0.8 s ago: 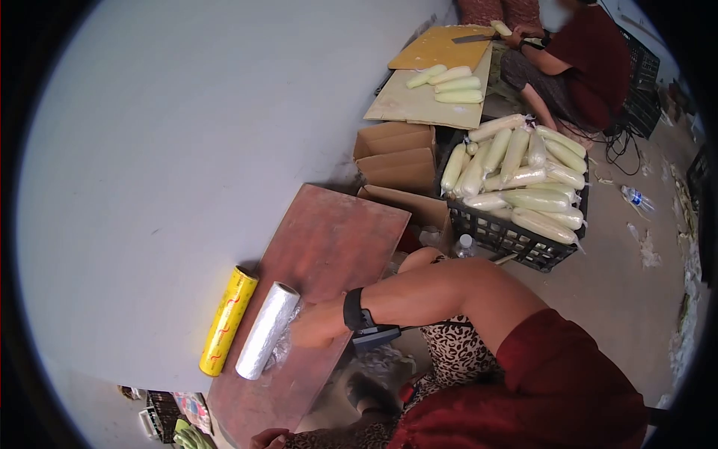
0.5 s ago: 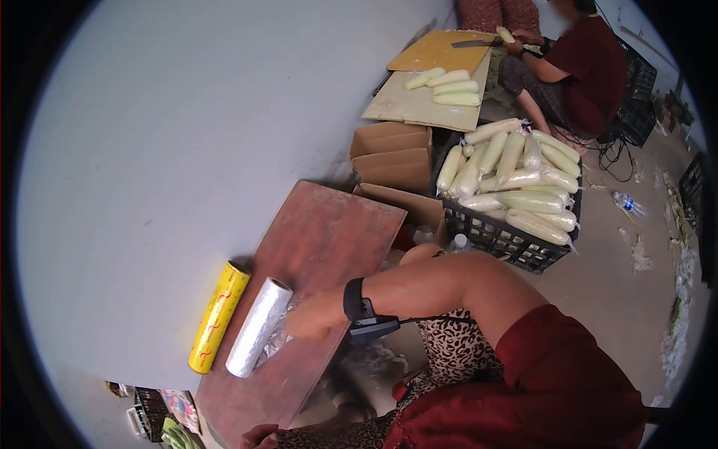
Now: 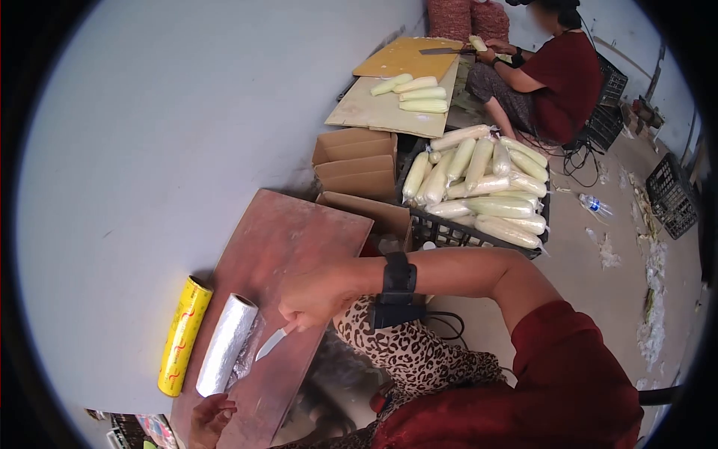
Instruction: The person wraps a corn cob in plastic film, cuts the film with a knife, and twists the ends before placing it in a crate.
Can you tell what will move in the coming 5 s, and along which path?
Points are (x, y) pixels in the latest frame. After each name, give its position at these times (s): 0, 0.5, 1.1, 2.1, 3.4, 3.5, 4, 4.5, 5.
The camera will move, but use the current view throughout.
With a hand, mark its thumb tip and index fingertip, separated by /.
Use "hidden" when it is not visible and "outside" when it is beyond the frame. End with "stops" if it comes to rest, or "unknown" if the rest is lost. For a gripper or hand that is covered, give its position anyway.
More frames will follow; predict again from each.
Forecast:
husked pale corn cob: (424, 106) (424, 106) (424, 106) (420, 109) (208, 289) (220, 323) (229, 352) (214, 326) (232, 367)
left hand: (232, 413)/(225, 397) (236, 376)/(239, 369) (214, 362)/(220, 364) (216, 373)/(223, 375) (213, 400)/(219, 402) (220, 399)/(227, 403) (216, 392)/(228, 395) (236, 402)/(237, 403) (239, 403)/(239, 403)
right hand: (303, 328)/(304, 319) (355, 213)/(350, 196) (425, 113)/(424, 96) (427, 115)/(428, 101) (217, 330)/(203, 303) (231, 356)/(217, 331) (237, 378)/(229, 363) (209, 351)/(207, 332) (212, 367)/(220, 363)

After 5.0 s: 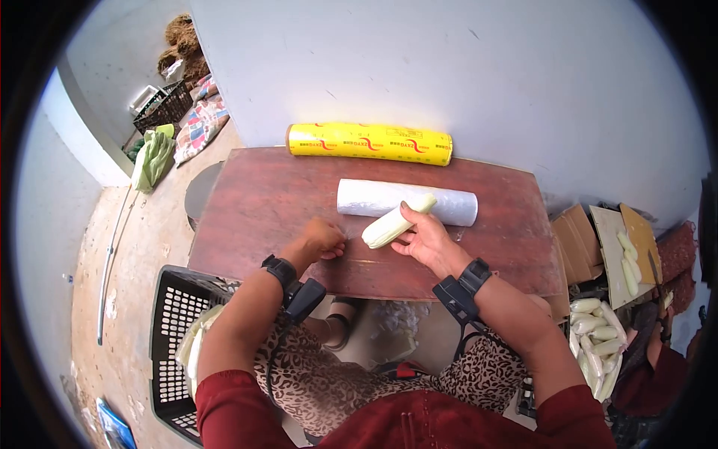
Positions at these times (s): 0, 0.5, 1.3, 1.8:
right hand: (404, 203)/(400, 206) (409, 204)/(397, 211) (406, 210)/(399, 219) (409, 227)/(406, 231)

